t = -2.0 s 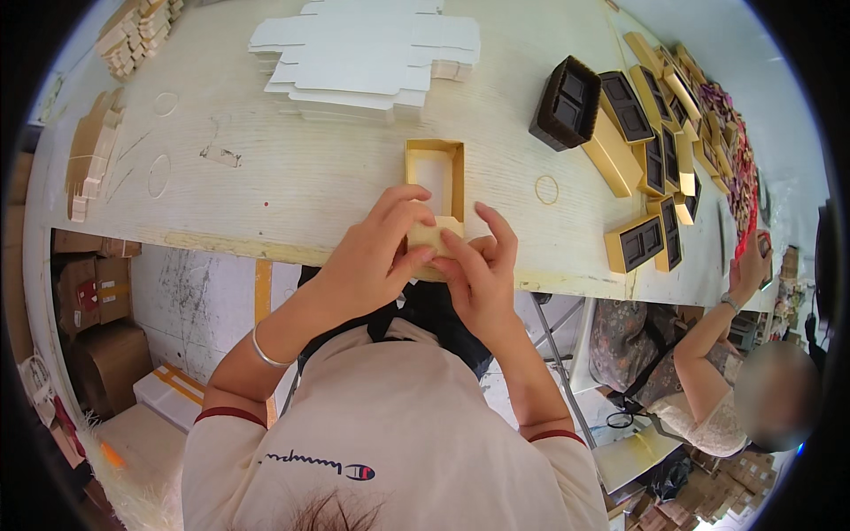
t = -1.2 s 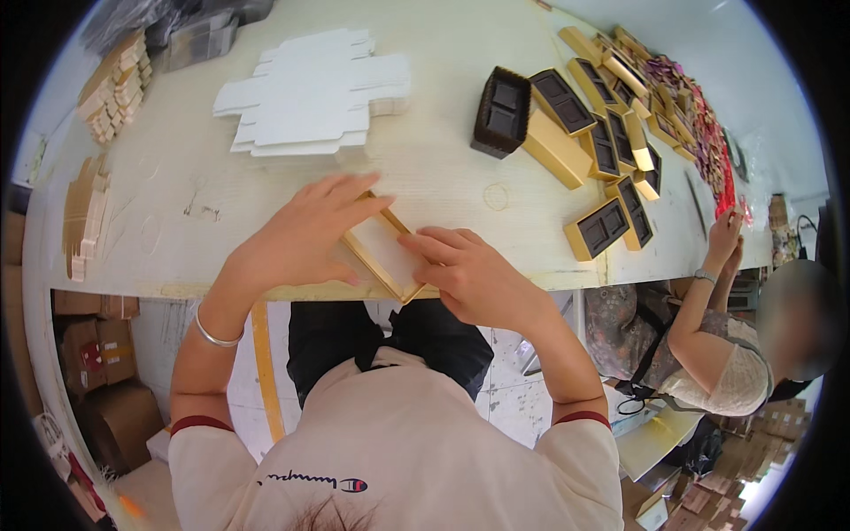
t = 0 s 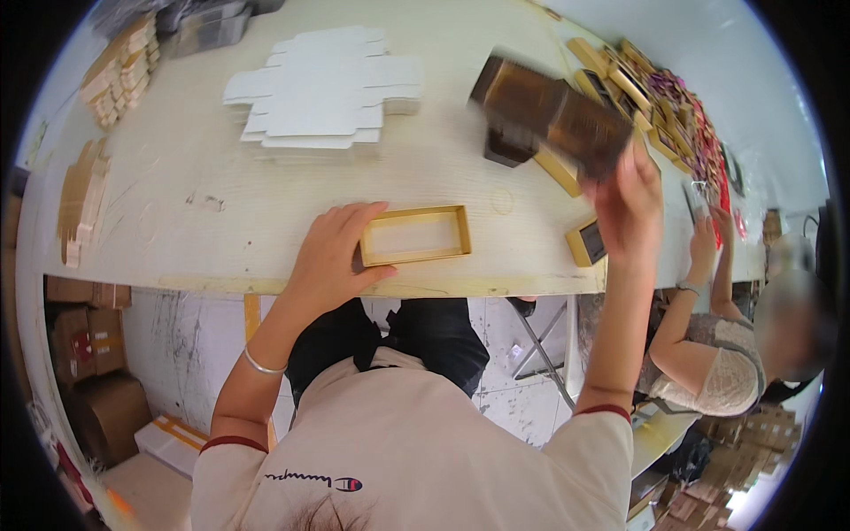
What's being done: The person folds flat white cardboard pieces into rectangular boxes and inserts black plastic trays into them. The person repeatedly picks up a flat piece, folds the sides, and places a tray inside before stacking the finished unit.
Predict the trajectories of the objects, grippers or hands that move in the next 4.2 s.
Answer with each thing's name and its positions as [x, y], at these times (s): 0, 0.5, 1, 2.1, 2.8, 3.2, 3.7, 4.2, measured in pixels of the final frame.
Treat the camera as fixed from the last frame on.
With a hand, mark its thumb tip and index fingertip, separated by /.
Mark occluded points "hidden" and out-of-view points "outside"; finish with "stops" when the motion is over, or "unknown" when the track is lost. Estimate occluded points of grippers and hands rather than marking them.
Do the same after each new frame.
gold cardboard box: [416, 235] [414, 240] [406, 254] [398, 238] [624, 123] [613, 105] stops
black plastic tray: [551, 114] [448, 236] [410, 247] [398, 234] [628, 119] [621, 101] stops
white and gold cardboard box blank: [323, 85] [323, 85] [323, 85] [323, 85] [323, 85] [323, 85] [311, 80] [381, 258]
left hand: [388, 270]/[383, 205] [385, 269]/[394, 196] [373, 267]/[400, 196] [406, 297]/[404, 202] unknown
right hand: [625, 146]/[601, 155] [507, 231]/[503, 256] [456, 281]/[438, 233] [416, 324]/[416, 244] [636, 140]/[658, 117] [335, 143]/[339, 97] [355, 124]/[355, 113] [437, 320]/[435, 312]

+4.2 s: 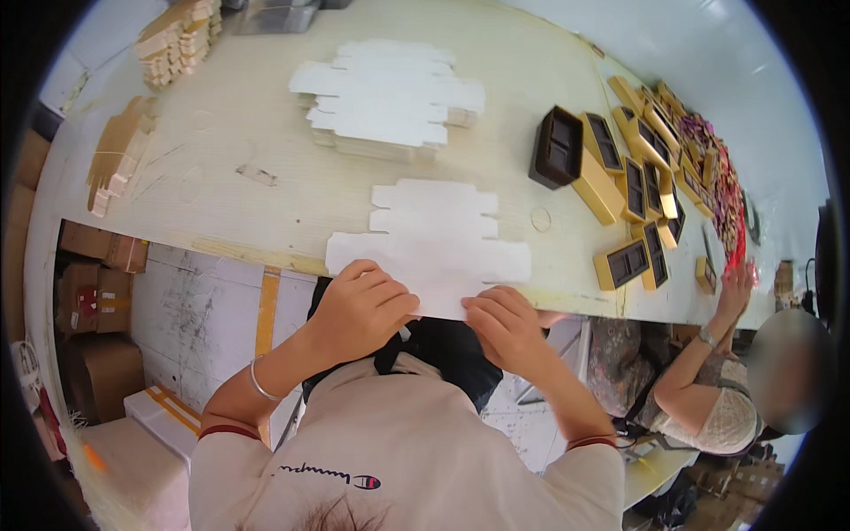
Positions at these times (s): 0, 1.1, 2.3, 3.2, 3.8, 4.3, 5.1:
white and gold cardboard box blank: [429, 252] [437, 247] [454, 253] [452, 241] [458, 250] [453, 247] [457, 238]
left hand: [410, 313]/[414, 293] [428, 298]/[421, 264] [460, 224]/[477, 222] [428, 274]/[424, 249] [425, 289]/[432, 272] [441, 290]/[436, 283] [449, 278]/[457, 250]
right hand: [468, 320]/[469, 312] [443, 289]/[442, 288] [445, 300]/[451, 282] [466, 265]/[455, 245] [446, 297]/[458, 291] [459, 327]/[452, 291] [450, 292]/[458, 270]

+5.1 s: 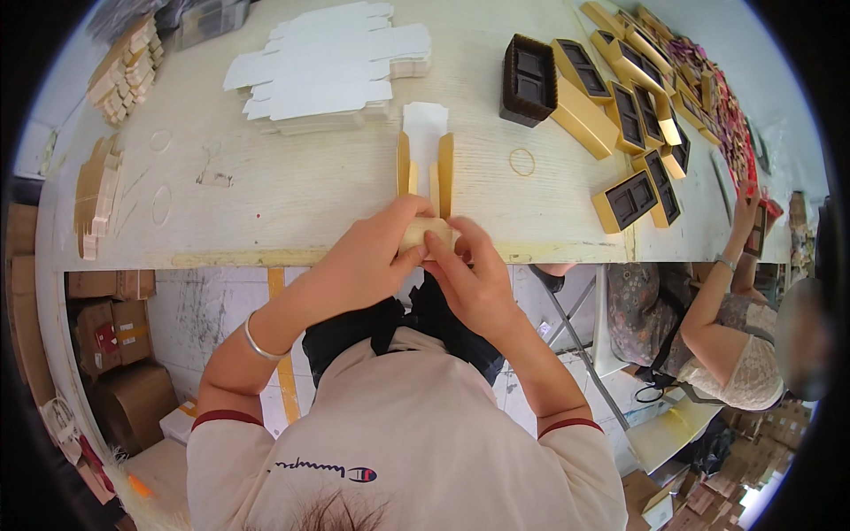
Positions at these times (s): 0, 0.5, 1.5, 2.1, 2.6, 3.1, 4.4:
white and gold cardboard box blank: [425, 199] [425, 199] [419, 218] [406, 207] [405, 208] [408, 207] [382, 205]
black plastic tray: [531, 78] [531, 78] [531, 78] [531, 78] [531, 78] [531, 78] [516, 119]
left hand: [424, 245]/[428, 213] [411, 267]/[410, 257] [400, 293]/[405, 263] [414, 263]/[404, 259] [413, 273]/[408, 237] [405, 261]/[401, 250] [367, 243]/[362, 163]
right hand: [430, 260]/[432, 235] [438, 270]/[436, 258] [441, 276]/[447, 263] [456, 282]/[434, 246] [431, 268]/[426, 250] [424, 264]/[420, 248] [593, 147]/[560, 123]

